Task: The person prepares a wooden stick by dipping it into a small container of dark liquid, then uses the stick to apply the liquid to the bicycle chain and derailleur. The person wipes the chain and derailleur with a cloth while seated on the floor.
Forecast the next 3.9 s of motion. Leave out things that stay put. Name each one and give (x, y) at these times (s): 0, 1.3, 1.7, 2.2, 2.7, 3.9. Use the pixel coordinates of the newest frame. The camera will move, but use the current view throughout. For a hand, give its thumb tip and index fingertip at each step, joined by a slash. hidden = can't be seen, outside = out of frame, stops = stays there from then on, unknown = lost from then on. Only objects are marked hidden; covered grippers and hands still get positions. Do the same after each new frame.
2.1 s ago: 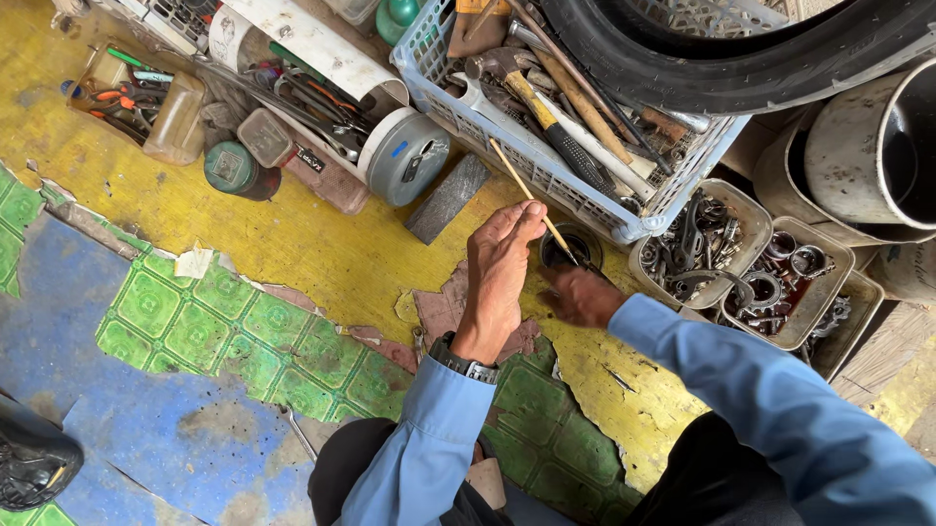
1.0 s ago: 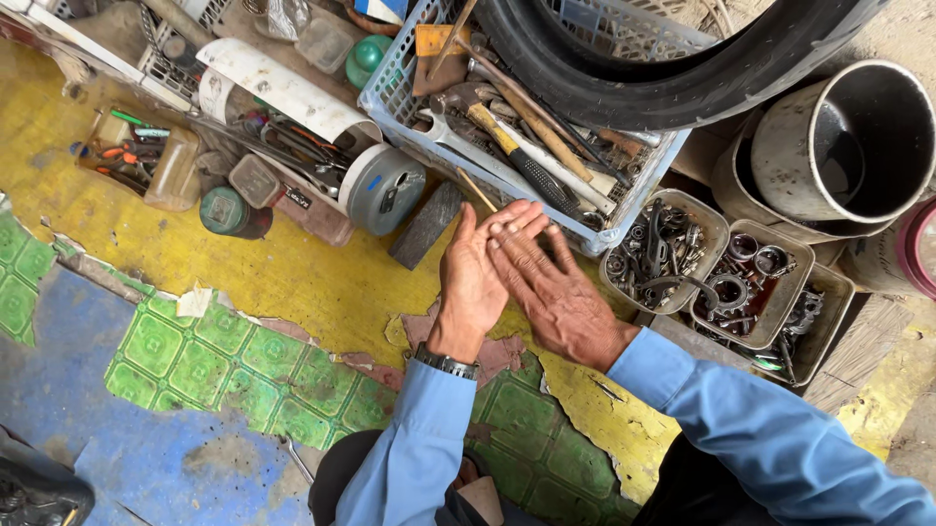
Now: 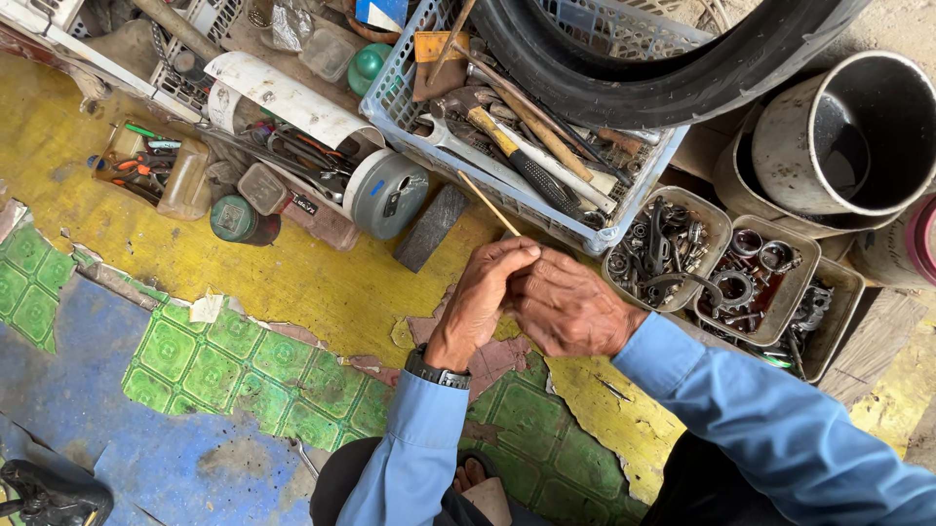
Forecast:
left hand: (532, 246)/(540, 263) (519, 237)/(528, 261) (507, 227)/(538, 225) (419, 226)/(515, 188) (568, 280)/(550, 205) (575, 344)/(561, 313)
right hand: (526, 318)/(511, 304) (527, 315)/(503, 294) (550, 254)/(528, 257) (528, 265)/(528, 207) (574, 243)/(515, 200) (557, 268)/(550, 290)

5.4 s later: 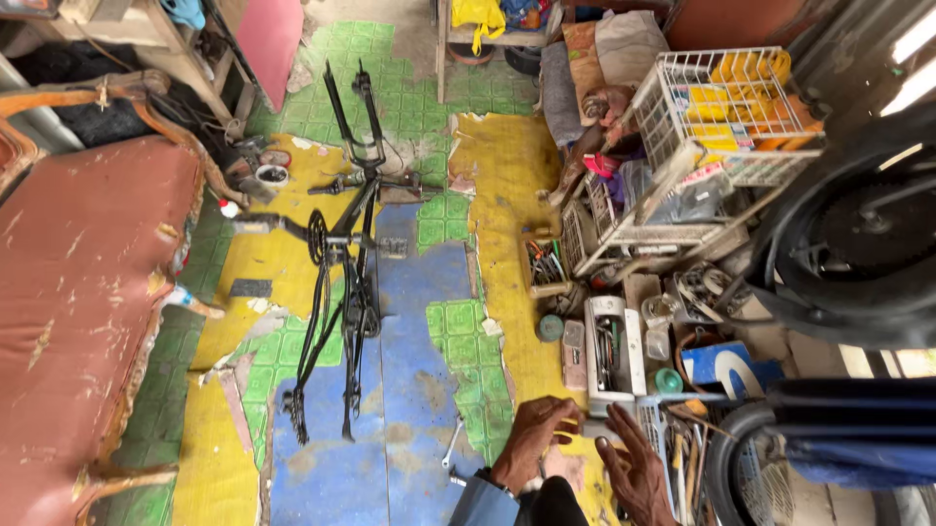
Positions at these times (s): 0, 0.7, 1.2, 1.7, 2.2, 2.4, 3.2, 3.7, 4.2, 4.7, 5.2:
left hand: (576, 396)/(585, 407) (586, 218)/(593, 211) (546, 83)/(552, 95) (492, 24)/(495, 41) outside outside outside outside outside outside outside
right hand: (599, 434)/(608, 402) (583, 219)/(564, 234) (552, 117)/(542, 129) (520, 37)/(514, 48) outside outside outside outside outside outside outside

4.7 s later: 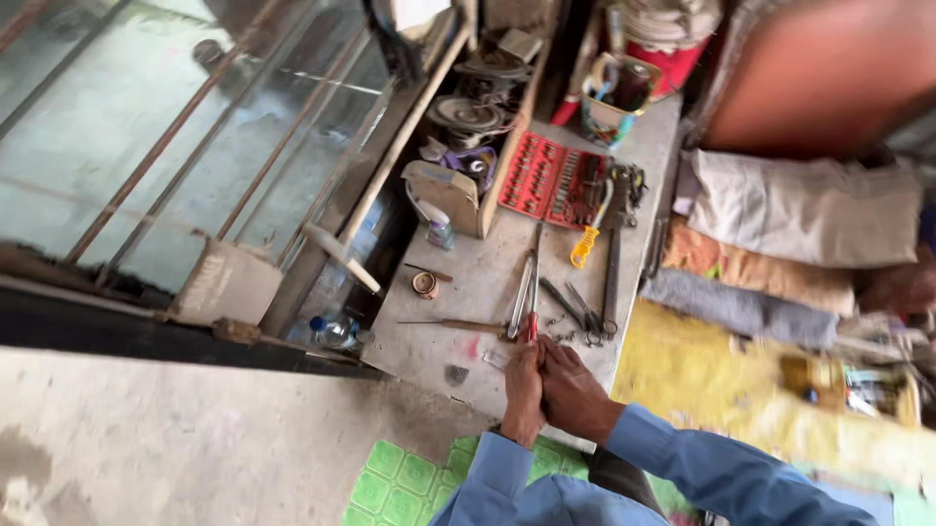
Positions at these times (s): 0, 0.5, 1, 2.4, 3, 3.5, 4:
small reddish-brown cloth: (540, 367) (579, 360) (684, 335) hidden hidden (687, 328) (699, 449)
left hand: (533, 343)/(536, 324) (568, 335)/(624, 348) (624, 314)/(709, 340) (696, 373)/(695, 341) (664, 356)/(640, 315) (685, 376)/(679, 339) (729, 484)/(727, 474)
right hand: (537, 393)/(528, 358) (585, 363)/(582, 342) (738, 339)/(719, 340) (753, 371)/(718, 328) (698, 373)/(679, 369) (725, 348)/(700, 338) (744, 475)/(721, 458)

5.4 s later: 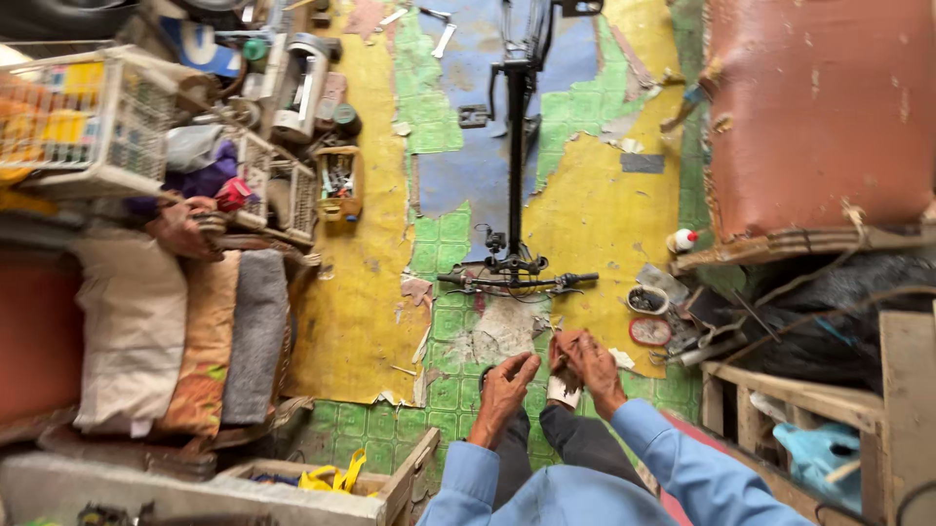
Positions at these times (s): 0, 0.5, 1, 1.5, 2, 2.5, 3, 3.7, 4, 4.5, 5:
small reddish-brown cloth: (560, 352) (580, 307) (544, 270) (547, 265) (545, 260) (571, 281) (618, 289) (599, 244) (627, 178) (695, 19) outside
left hand: (535, 361)/(531, 356) (537, 346)/(532, 345) (545, 334)/(540, 340) (550, 317)/(550, 323) (542, 282)/(561, 279) (583, 287)/(593, 291) (634, 273)/(616, 265) (583, 181)/(570, 175) (613, 132)/(601, 131) (678, 7)/(668, 6) outside
right hand: (582, 332)/(561, 338) (588, 286)/(585, 281) (545, 245)/(535, 248) (541, 252)/(536, 255) (561, 257)/(542, 254) (581, 275)/(560, 282) (623, 274)/(599, 283) (594, 216)/(578, 221) (615, 144)/(614, 167) (680, 1)/(681, 15) outside

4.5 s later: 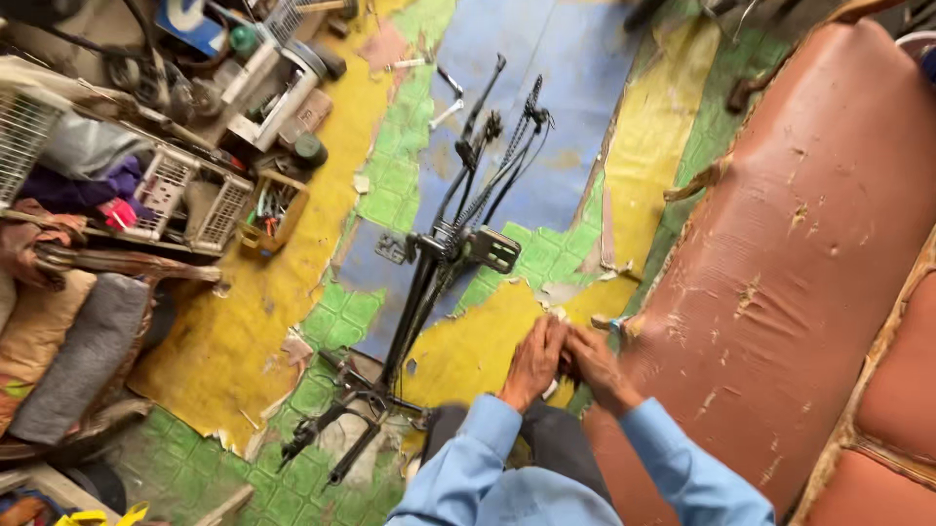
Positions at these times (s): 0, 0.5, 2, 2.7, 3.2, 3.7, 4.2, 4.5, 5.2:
small reddish-brown cloth: (566, 357) (565, 236) (477, 152) (465, 149) (466, 148) (472, 147) (471, 168) (441, 214) (477, 185)
left hand: (558, 334)/(558, 319) (552, 200)/(552, 213) (464, 144)/(439, 147) (470, 171)/(446, 161) (471, 173)/(445, 163) (468, 174)/(444, 170) (482, 182)/(473, 183) (495, 204)/(479, 203) (471, 201)/(464, 193)
right hand: (562, 331)/(556, 345) (555, 220)/(551, 229) (476, 144)/(473, 142) (472, 150)/(462, 145) (474, 153)/(466, 149) (471, 153)/(468, 153) (476, 173)/(467, 164) (445, 219)/(434, 216) (483, 199)/(470, 190)

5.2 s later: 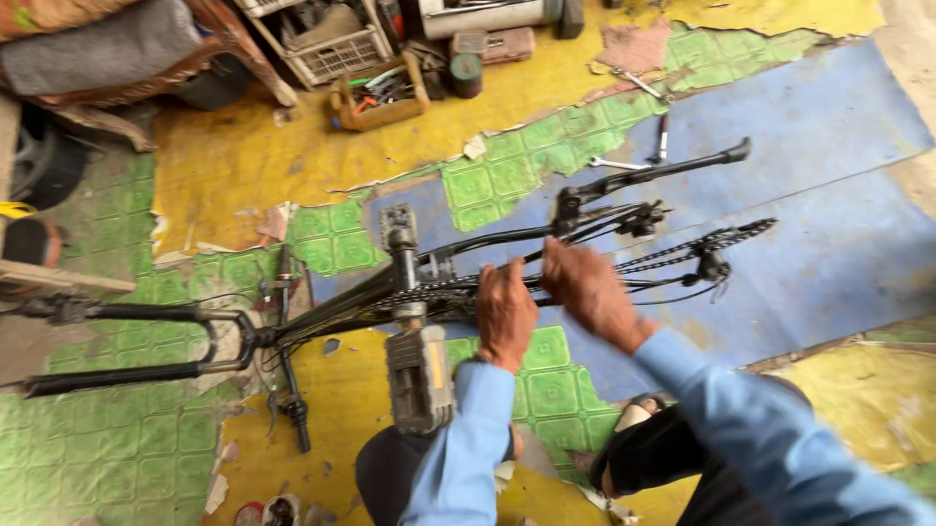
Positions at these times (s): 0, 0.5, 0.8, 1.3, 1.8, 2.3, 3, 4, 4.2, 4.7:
small reddish-brown cloth: (551, 260) (562, 280) (559, 278) (554, 287) (555, 290) (661, 306) (782, 237) (762, 232) (789, 223) (725, 269)
left hand: (524, 272)/(526, 253) (547, 251)/(533, 261) (547, 251)/(531, 263) (539, 259)/(530, 273) (538, 261)/(532, 275) (536, 258)/(527, 267) stops
right hand: (541, 283)/(535, 257) (573, 291)/(568, 272) (564, 292)/(569, 280) (554, 286)/(564, 286) (557, 298)/(562, 287) (671, 297)/(661, 277) (784, 239)/(767, 229) (770, 222)/(753, 219) (789, 225)/(779, 216) (736, 271)/(732, 272)

